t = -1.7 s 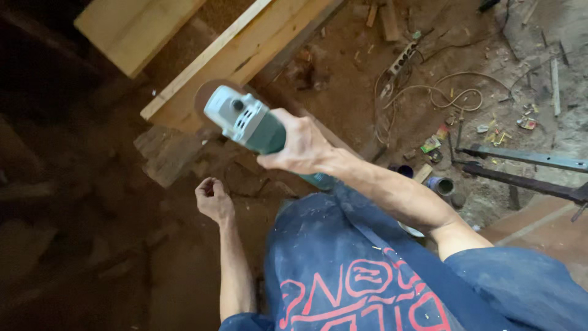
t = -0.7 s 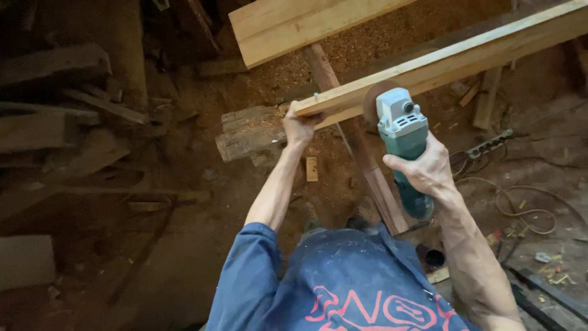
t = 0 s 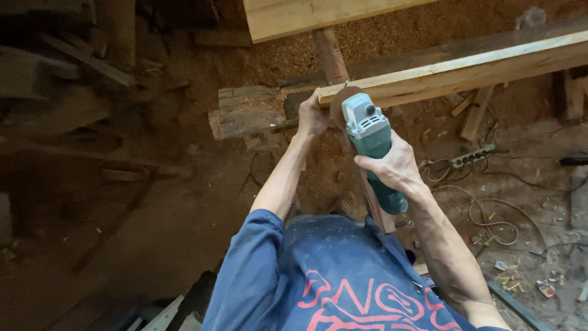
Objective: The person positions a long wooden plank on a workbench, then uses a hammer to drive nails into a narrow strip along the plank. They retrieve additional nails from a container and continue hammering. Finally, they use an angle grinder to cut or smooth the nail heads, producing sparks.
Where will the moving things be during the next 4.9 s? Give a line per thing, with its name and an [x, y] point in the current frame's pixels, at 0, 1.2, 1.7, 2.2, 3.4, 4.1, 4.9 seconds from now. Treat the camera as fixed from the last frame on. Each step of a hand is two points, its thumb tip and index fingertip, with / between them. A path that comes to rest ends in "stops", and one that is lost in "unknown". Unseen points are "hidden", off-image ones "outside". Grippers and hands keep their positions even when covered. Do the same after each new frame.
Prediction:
teal angle grinder: [374, 147] [356, 144] [354, 142] [357, 144] [365, 141] [495, 248] [495, 320]
long wooden plank with pale edge strip: [455, 74] [449, 79] [448, 80] [450, 83] [459, 84] [505, 123] [395, 78]
left hand: [339, 107]/[332, 90] [329, 112]/[324, 95] [328, 113]/[322, 92] [330, 114]/[326, 96] [331, 115]/[327, 99] [331, 134]/[304, 115] [464, 309]/[464, 298]
right hand: [358, 160]/[370, 136] [342, 161]/[350, 138] [340, 158]/[347, 137] [344, 158]/[351, 138] [351, 153]/[374, 132] [513, 245]/[501, 232] [511, 325]/[494, 309]

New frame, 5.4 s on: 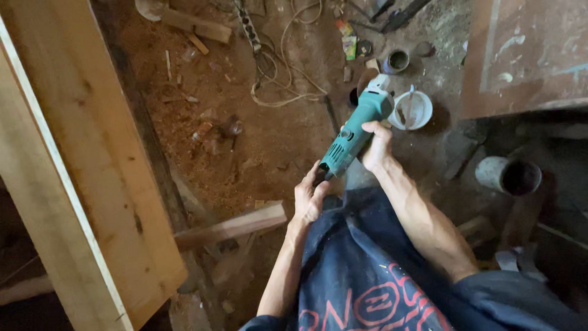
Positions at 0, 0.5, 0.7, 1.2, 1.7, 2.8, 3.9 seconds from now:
teal angle grinder: [356, 131] [357, 101] [341, 104] [310, 96] [295, 72] [295, 72] hidden
white plastic glue bucket: [410, 109] [410, 109] [410, 109] [410, 109] [410, 109] [319, 108] [285, 220]
glue brush with wooden handle: [410, 105] [410, 105] [410, 105] [410, 105] [410, 105] [326, 108] [288, 177]
left hand: [325, 184]/[319, 162] [319, 128]/[318, 124] [314, 120]/[313, 117] [296, 115]/[295, 114] [290, 117]/[288, 117] [313, 129]/[307, 122] [258, 163]/[240, 152]
right hand: [367, 124]/[358, 116] [355, 95]/[351, 98] [338, 101]/[335, 105] [305, 102]/[316, 93] [298, 87]/[296, 73] [328, 127]/[329, 126] [291, 136]/[286, 132]

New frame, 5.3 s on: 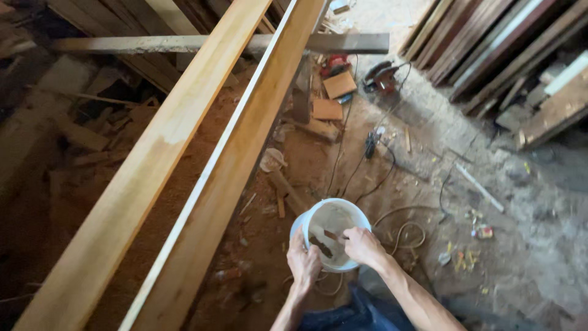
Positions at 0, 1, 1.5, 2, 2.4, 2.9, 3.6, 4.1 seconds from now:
white plastic glue bucket: [333, 234] [376, 86] [365, 52] [356, 52] [354, 56] [357, 55] stops
glue brush with wooden handle: [338, 237] [398, 67] [382, 13] outside outside outside outside outside
left hand: [310, 246]/[304, 223] [357, 90]/[348, 73] [351, 56]/[337, 45] [350, 61]/[330, 59] [348, 66]/[329, 66] [349, 68]/[329, 67] stops
right hand: [345, 242]/[342, 240] [409, 85]/[405, 88] [395, 26]/[390, 33] outside outside outside outside outside

